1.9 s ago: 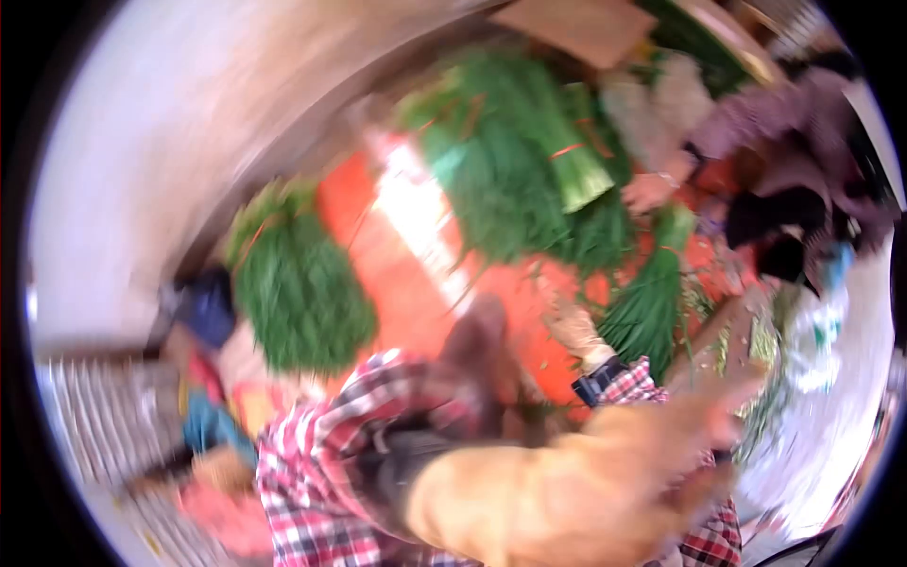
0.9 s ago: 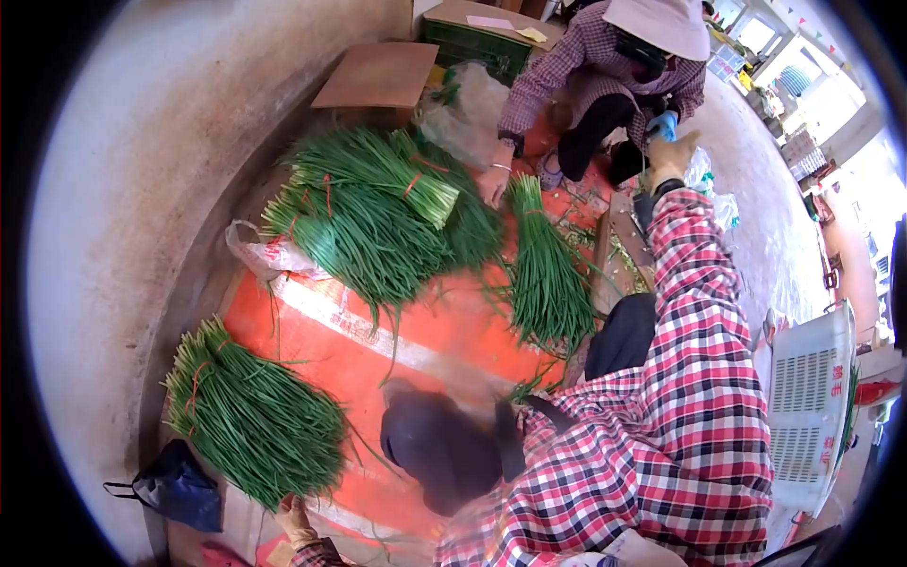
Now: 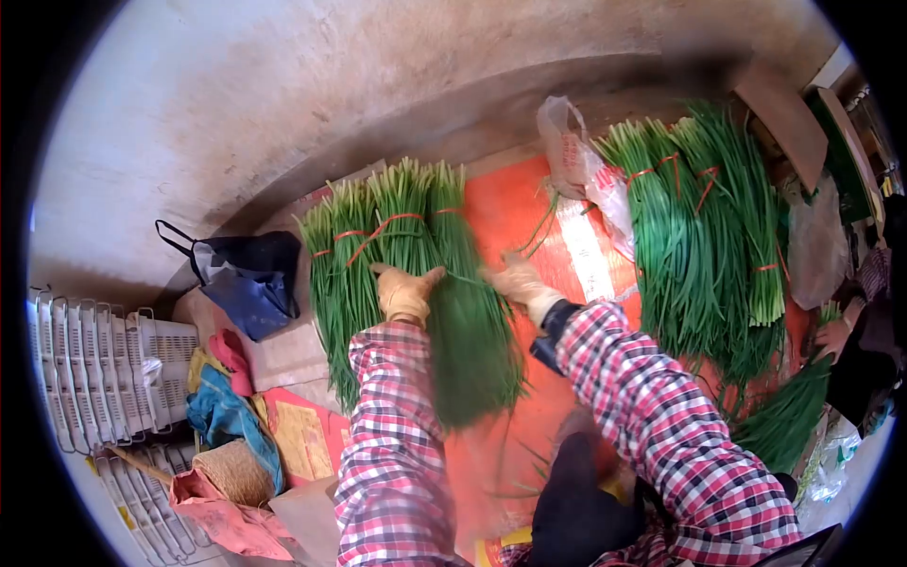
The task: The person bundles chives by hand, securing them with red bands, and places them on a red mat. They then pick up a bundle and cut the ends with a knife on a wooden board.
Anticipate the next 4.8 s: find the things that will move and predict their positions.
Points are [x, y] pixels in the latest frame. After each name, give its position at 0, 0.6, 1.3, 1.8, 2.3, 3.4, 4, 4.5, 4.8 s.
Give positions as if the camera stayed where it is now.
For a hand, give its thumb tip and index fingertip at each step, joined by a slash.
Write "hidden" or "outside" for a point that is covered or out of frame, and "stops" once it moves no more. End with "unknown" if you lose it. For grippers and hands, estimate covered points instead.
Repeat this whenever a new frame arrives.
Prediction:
cleaver with wooden handle: [796, 477] [796, 477] [796, 477] [796, 477] [796, 477] [796, 477] [805, 462] [790, 481] [793, 512]
chive bundle with red band: [791, 404] [791, 404] [791, 404] [811, 219] [793, 256] [788, 565] [827, 511] [794, 490] [771, 489]
chive bundle with red band: [461, 276] [563, 321] [778, 431] [800, 432] stops
chive bundle with red band: [407, 255] [511, 292] [761, 406] hidden hidden hidden hidden hidden hidden
left hand: [438, 267]/[373, 262] [514, 328]/[506, 298] [762, 439]/[761, 397] [696, 400]/[682, 357] [648, 379]/[626, 336] unknown
right hand: [481, 265]/[505, 249] [550, 363]/[547, 325] [733, 435]/[751, 437] [813, 290]/[819, 290] [802, 301]/[808, 301] outside/[801, 548] [790, 485]/[803, 479] [775, 511]/[776, 506] [776, 541]/[772, 545]

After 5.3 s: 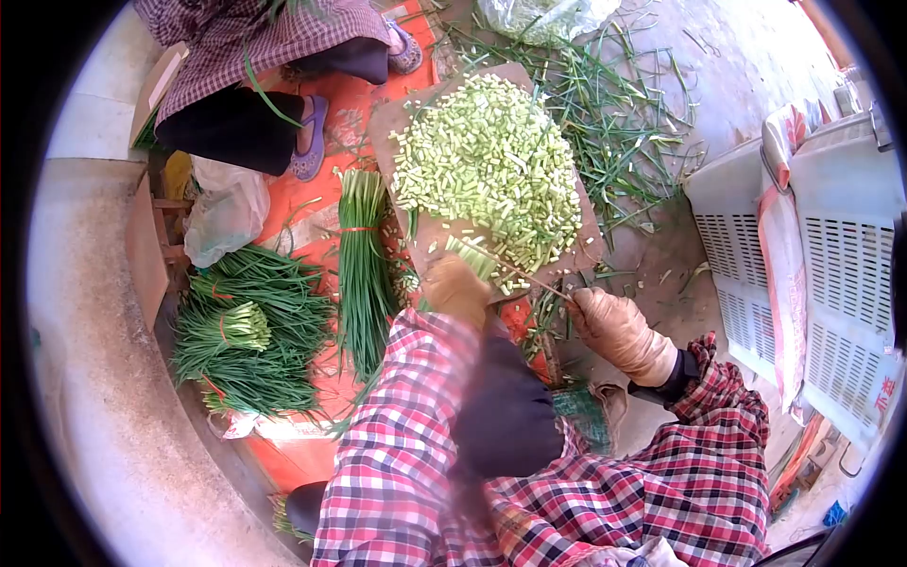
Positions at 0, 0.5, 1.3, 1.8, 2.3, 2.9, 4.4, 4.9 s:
cleaver with wooden handle: [513, 269] [513, 274] [450, 245] [469, 164] [461, 214] [455, 210] stops
chive bundle with red band: [456, 283] [455, 280] [454, 284] [447, 273] [402, 401] [260, 503] [267, 534] [296, 500]
left hand: [482, 277]/[443, 260] [481, 280]/[447, 263] [481, 282]/[444, 261] [481, 271]/[443, 240] [433, 428]/[397, 373] outside/[168, 543] outside/[237, 559] [236, 553]/[228, 530]
right hand: [571, 308]/[579, 305] [563, 305]/[575, 300] [485, 258]/[490, 251] [519, 199]/[516, 190] [380, 402]/[384, 373] [314, 546]/[259, 482] unknown

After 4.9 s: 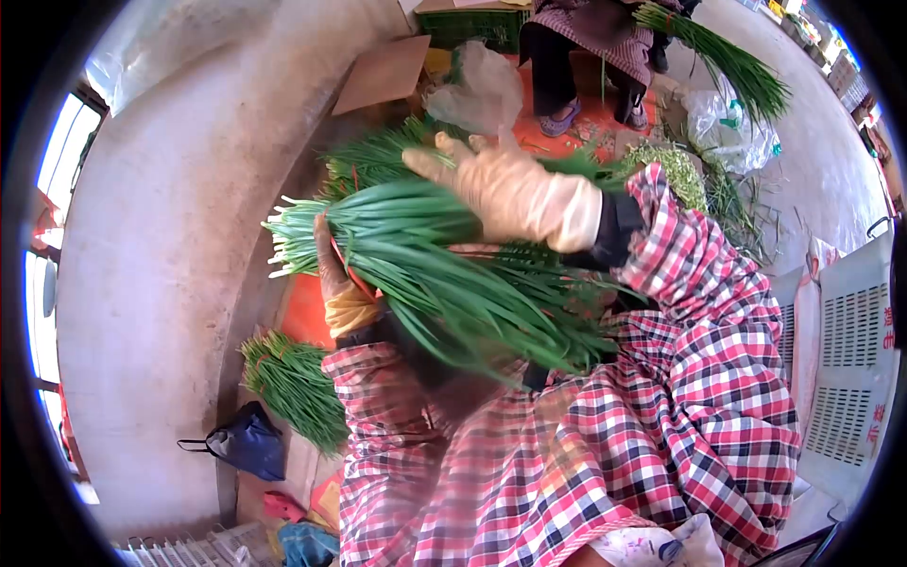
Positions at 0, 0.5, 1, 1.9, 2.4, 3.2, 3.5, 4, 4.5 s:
chive bundle with red band: [418, 262] [387, 240] [360, 247] [321, 336] [410, 208] [481, 256] [481, 230] [423, 243] [419, 239]
chive bundle with red band: [581, 170] [581, 170] [581, 170] [581, 170] [581, 170] [581, 170] [551, 197] [539, 196] [488, 166]
left hand: [313, 221]/[339, 202] [276, 247]/[306, 226] [279, 238]/[303, 211] [209, 320]/[187, 290] [417, 169]/[426, 167] [500, 230]/[483, 213] [480, 210]/[481, 196] [444, 228]/[437, 214] [444, 233]/[425, 206]
right hand: [472, 213]/[416, 147] [579, 116]/[584, 107] [402, 253]/[375, 228] [529, 180]/[522, 166] [426, 263]/[451, 203] [478, 240]/[478, 241] [560, 173]/[578, 184] [536, 168]/[557, 169] [476, 180]/[503, 138]

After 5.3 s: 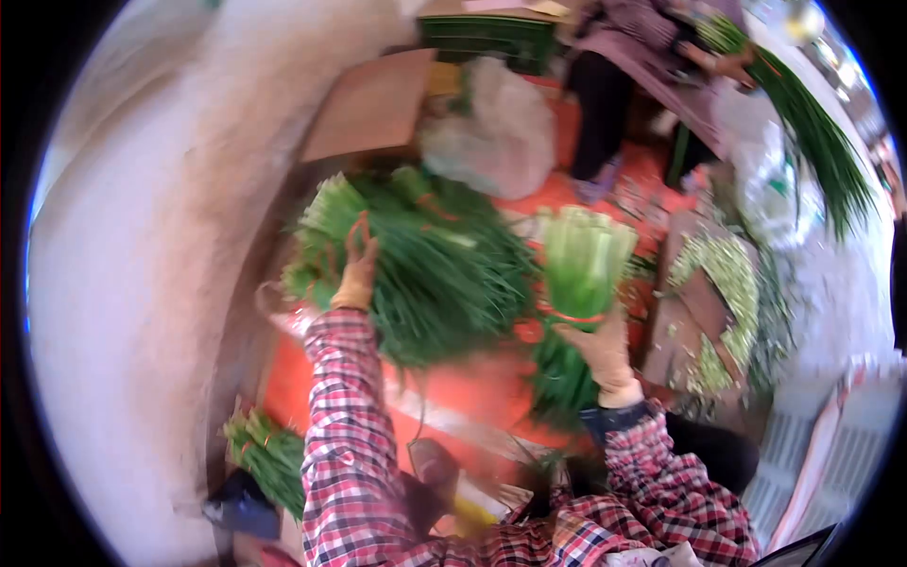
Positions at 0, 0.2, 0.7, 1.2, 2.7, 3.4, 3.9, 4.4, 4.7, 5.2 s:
cleaver with wooden handle: [706, 306] [706, 306] [706, 306] [709, 304] [707, 356] [681, 310] [700, 284] hidden hidden hidden
chive bundle with red band: [376, 262] [396, 252] stops
chive bundle with red band: [577, 312] [551, 311] [502, 291] [581, 328] [596, 357] [599, 356] [573, 325] [568, 296] [571, 337] [552, 320]
left hand: [371, 250]/[368, 230] [413, 246]/[384, 222] [614, 361]/[587, 278] [702, 346]/[689, 308] [682, 355]/[671, 328] [690, 350]/[673, 323] [698, 362]/[667, 308] [180, 404]/[170, 331] [301, 522]/[312, 512] [334, 518]/[343, 510]
right hand: [560, 325]/[588, 287] [546, 333]/[572, 286] [566, 392]/[547, 332] [719, 338]/[733, 314] [727, 389]/[731, 388] [703, 341]/[705, 339] [687, 342]/[687, 315] [572, 402]/[551, 341] [529, 348]/[527, 332] [477, 292]/[476, 291]

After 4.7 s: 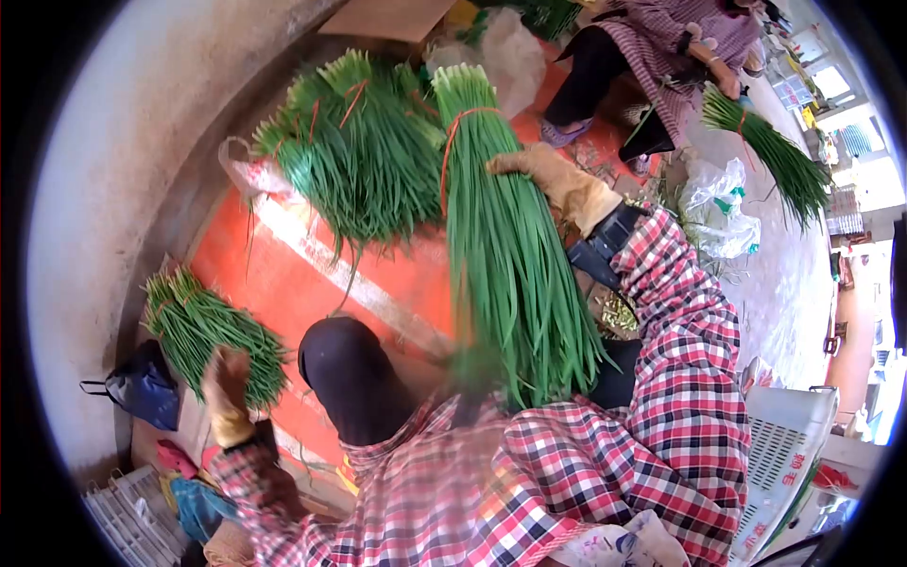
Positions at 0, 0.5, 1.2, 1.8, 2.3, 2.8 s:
chive bundle with red band: [503, 234] [467, 219] [470, 224] [381, 261] [356, 207] [357, 217]
left hand: [212, 347]/[225, 341] [242, 364]/[253, 360] [180, 232]/[196, 221] [297, 141]/[330, 133] [264, 188]/[288, 166] [256, 195]/[283, 171]
right hand: [491, 162]/[487, 164] [460, 124]/[456, 131] [509, 113]/[501, 114] [413, 232]/[379, 122] [555, 49]/[552, 49] [513, 102]/[496, 77]

